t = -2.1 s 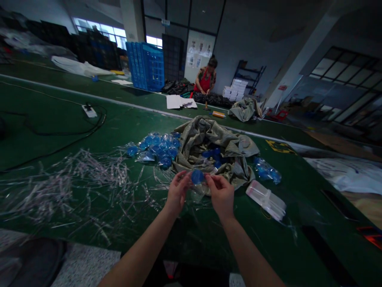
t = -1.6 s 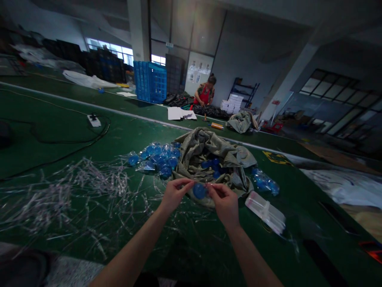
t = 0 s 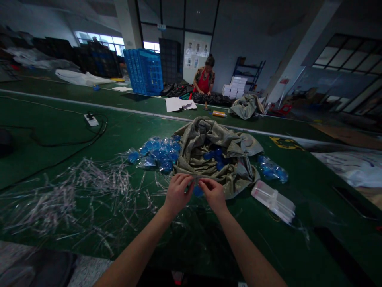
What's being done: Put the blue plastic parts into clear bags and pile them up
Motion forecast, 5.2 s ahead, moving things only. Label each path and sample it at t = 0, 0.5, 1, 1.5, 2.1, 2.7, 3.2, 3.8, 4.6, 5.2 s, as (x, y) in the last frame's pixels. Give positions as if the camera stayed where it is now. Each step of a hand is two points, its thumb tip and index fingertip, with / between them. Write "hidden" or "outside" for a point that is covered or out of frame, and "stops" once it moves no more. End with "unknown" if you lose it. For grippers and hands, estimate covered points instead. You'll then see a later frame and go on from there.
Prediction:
clear bag with blue plastic part: (198, 191) (198, 195) (195, 199) (195, 197) (198, 198) (200, 189) stops
left hand: (192, 183)/(194, 178) (198, 185)/(201, 182) (193, 183)/(196, 184) (185, 176)/(187, 176) (185, 188)/(187, 185) (196, 183)/(196, 184) (189, 169)/(188, 181) (191, 168)/(190, 177) (196, 178)/(193, 185) (196, 188)/(194, 189)
right hand: (200, 182)/(198, 180) (200, 186)/(195, 185) (198, 186)/(193, 186) (199, 187)/(197, 189) (208, 185)/(209, 185) (207, 182)/(208, 181) (208, 181)/(208, 181) (209, 181)/(207, 181) (210, 182)/(210, 180) (210, 188)/(213, 182)

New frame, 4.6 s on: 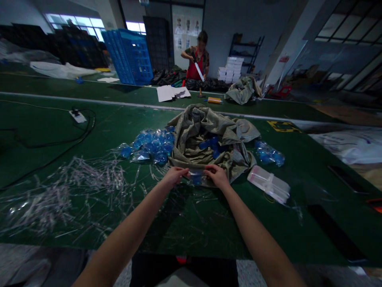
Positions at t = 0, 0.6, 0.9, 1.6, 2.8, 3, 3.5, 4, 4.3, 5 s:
clear bag with blue plastic part: (197, 179) (196, 178) (195, 179) (197, 179) (161, 135) (160, 135) hidden hidden hidden hidden
clear plastic bag: hidden hidden hidden hidden hidden hidden (265, 178) (216, 173) (212, 177) (202, 177)
left hand: (191, 168)/(189, 175) (191, 178)/(190, 179) (190, 182)/(189, 181) (195, 182)/(192, 182) (163, 140)/(164, 141) (161, 137)/(162, 138) (157, 183)/(157, 184) (200, 184)/(202, 176) (203, 179)/(204, 180) (203, 183)/(199, 174)
right hand: (205, 171)/(205, 169) (206, 176)/(209, 170) (206, 180)/(208, 172) (203, 180)/(203, 178) (259, 186)/(257, 183) (260, 184)/(257, 183) (267, 175)/(268, 177) (229, 170)/(230, 172) (222, 171)/(225, 171) (207, 175)/(210, 179)

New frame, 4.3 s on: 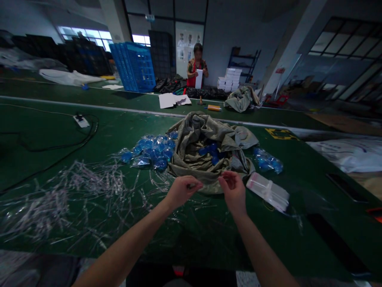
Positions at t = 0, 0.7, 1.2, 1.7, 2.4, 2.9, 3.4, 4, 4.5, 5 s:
clear plastic bag: (210, 183) (201, 183) (201, 192) (201, 188) (199, 177) (184, 161) (195, 162) (201, 169) (204, 169) (203, 165)
blue plastic part: hidden hidden hidden hidden hidden (215, 158) (205, 161) (206, 172) (204, 169) (203, 164)
left hand: (202, 185)/(203, 186) (201, 189)/(198, 180) (201, 188)/(199, 186) (198, 184)/(197, 188) (192, 183)/(189, 189) (183, 163)/(181, 167) (194, 164)/(191, 166) (199, 164)/(198, 168) (200, 169)/(198, 169) (202, 171)/(201, 171)
right hand: (221, 177)/(223, 177) (206, 181)/(208, 185) (202, 182)/(204, 187) (205, 179)/(207, 183) (206, 186)/(205, 174) (214, 161)/(215, 159) (211, 163)/(207, 161) (204, 175)/(204, 166) (203, 172)/(206, 166) (202, 171)/(214, 158)

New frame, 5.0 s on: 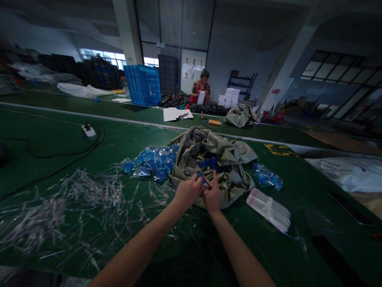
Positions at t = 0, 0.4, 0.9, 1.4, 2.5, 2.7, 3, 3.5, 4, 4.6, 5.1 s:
clear plastic bag: (202, 179) (202, 177) (201, 178) (196, 180) (199, 170) (201, 169) (202, 169) (198, 171) (197, 177) (197, 183) (198, 183)
blue plastic part: (202, 178) (202, 176) (203, 177) (199, 181) (199, 172) (200, 170) (201, 171) (197, 174) (196, 180) (197, 187) (198, 186)
left hand: (202, 185)/(200, 184) (202, 186)/(201, 186) (197, 178)/(195, 177) (198, 187)/(199, 179) (194, 166)/(193, 164) (195, 164)/(195, 164) (196, 165)/(196, 165) (195, 167)/(196, 168) (190, 169)/(191, 170) (191, 172)/(189, 174) (191, 172)/(188, 169)
right hand: (202, 184)/(214, 171) (202, 180)/(215, 172) (203, 183)/(215, 171) (201, 186)/(208, 163) (205, 171)/(205, 172) (207, 171)/(207, 172) (207, 172)/(207, 172) (204, 174)/(204, 174) (205, 177)/(205, 177) (208, 176)/(207, 176) (204, 174)/(203, 173)

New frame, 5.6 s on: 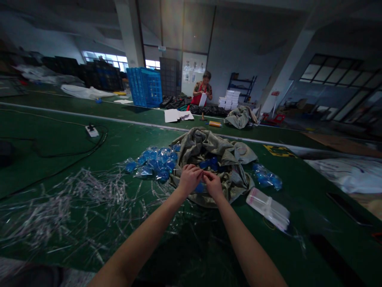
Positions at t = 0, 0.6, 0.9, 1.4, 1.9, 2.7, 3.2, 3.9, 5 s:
left hand: (203, 173)/(204, 174) (200, 174)/(202, 173) (191, 166)/(192, 167) (183, 173)/(183, 171) (195, 180)/(195, 180) (196, 184)/(192, 191) (195, 189)/(192, 194) (195, 189)/(192, 191) (195, 185)/(193, 186)
right hand: (203, 176)/(201, 172) (202, 176)/(199, 173) (203, 177)/(202, 175) (209, 175)/(208, 172) (206, 182)/(206, 177) (209, 181)/(208, 179) (208, 188)/(210, 182) (204, 188)/(204, 184) (204, 187)/(207, 186)

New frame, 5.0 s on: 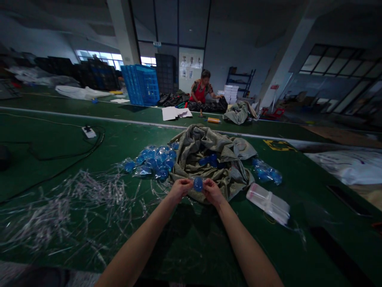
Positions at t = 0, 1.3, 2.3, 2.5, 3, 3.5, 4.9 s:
clear plastic bag: (198, 184) (192, 181) (181, 160) (174, 159) (168, 150) hidden hidden
blue plastic part: (198, 184) (193, 181) (181, 160) (174, 160) (168, 151) hidden hidden
clear plastic bag: hidden hidden (265, 196) (266, 199) (265, 198) (262, 193) (215, 178)
blue plastic part: hidden hidden hidden hidden hidden (206, 160) (207, 183)
left hand: (193, 183)/(192, 184) (190, 177)/(188, 179) (191, 162)/(191, 161) (184, 160)/(184, 156) (175, 154)/(174, 147) (206, 162)/(204, 159) (205, 182)/(205, 180)
right hand: (203, 184)/(206, 184) (203, 181)/(202, 181) (262, 204)/(258, 202) (263, 204)/(260, 204) (270, 194)/(270, 194) (264, 195)/(265, 197) (219, 177)/(217, 180)

